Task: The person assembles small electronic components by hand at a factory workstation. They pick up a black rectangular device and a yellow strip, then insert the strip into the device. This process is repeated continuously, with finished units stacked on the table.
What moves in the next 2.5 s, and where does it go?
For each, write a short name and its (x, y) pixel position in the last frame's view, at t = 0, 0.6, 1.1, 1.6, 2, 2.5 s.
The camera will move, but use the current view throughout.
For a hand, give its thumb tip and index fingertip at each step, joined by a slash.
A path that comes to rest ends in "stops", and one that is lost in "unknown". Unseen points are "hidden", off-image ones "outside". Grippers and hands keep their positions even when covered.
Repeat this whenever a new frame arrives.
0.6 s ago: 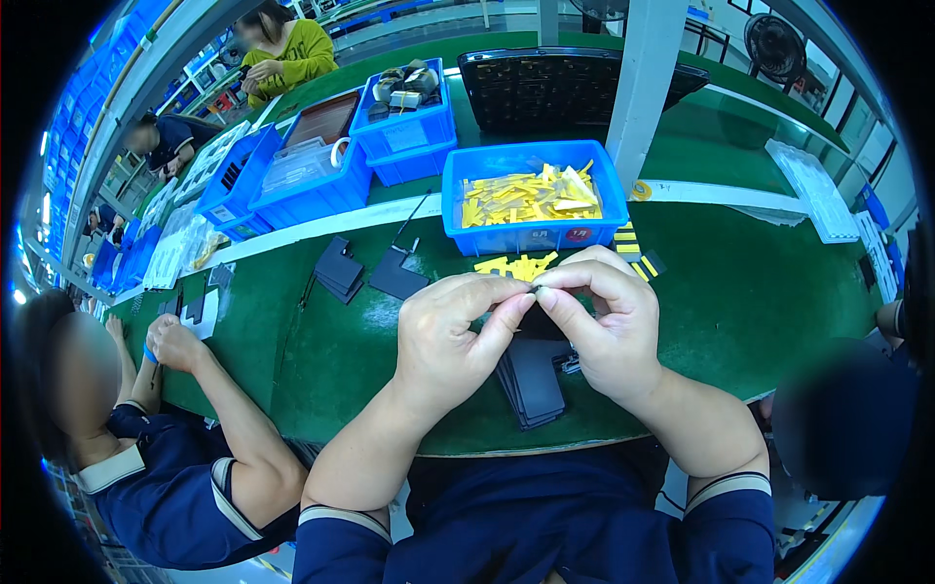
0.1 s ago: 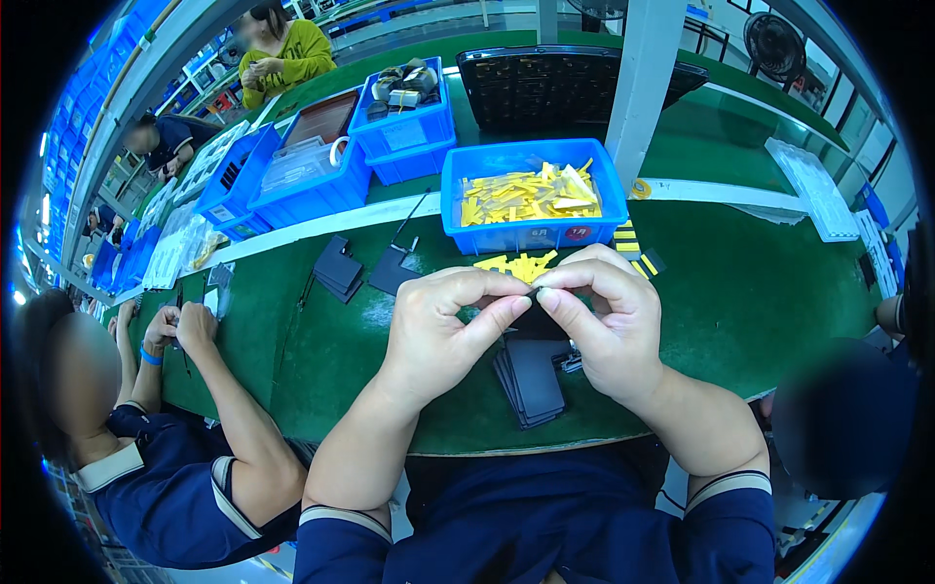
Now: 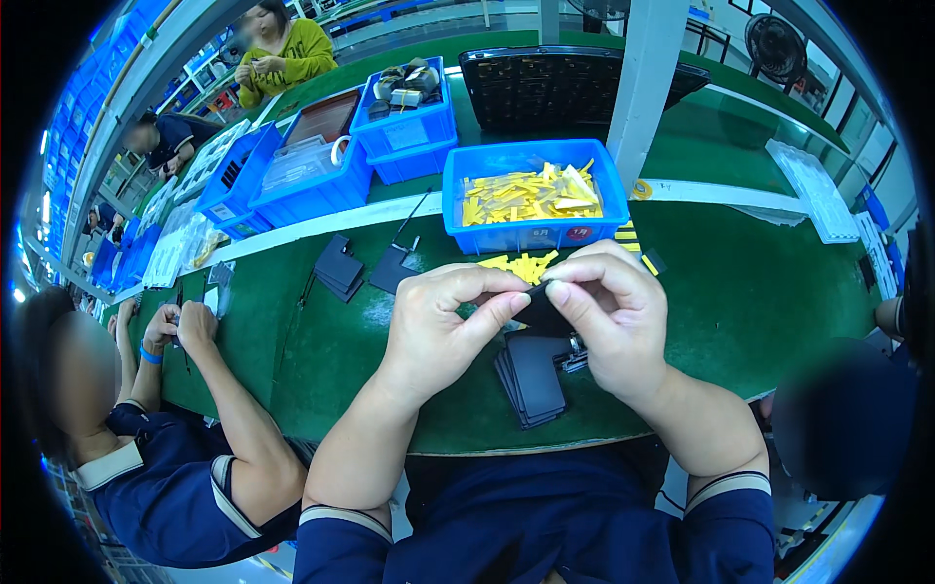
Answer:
flat black rectangular device: (539, 315) (531, 322) (536, 321) (533, 325) (528, 325) (409, 250)
left hand: (522, 302)/(519, 286) (507, 287)/(503, 282) (505, 283)/(509, 280) (508, 294)/(509, 288) (512, 297)/(509, 288) (379, 224)/(388, 221)
right hand: (555, 289)/(554, 277) (556, 291)/(544, 272) (564, 285)/(556, 274) (559, 290)/(552, 278) (547, 295)/(547, 274) (544, 279)/(551, 219)

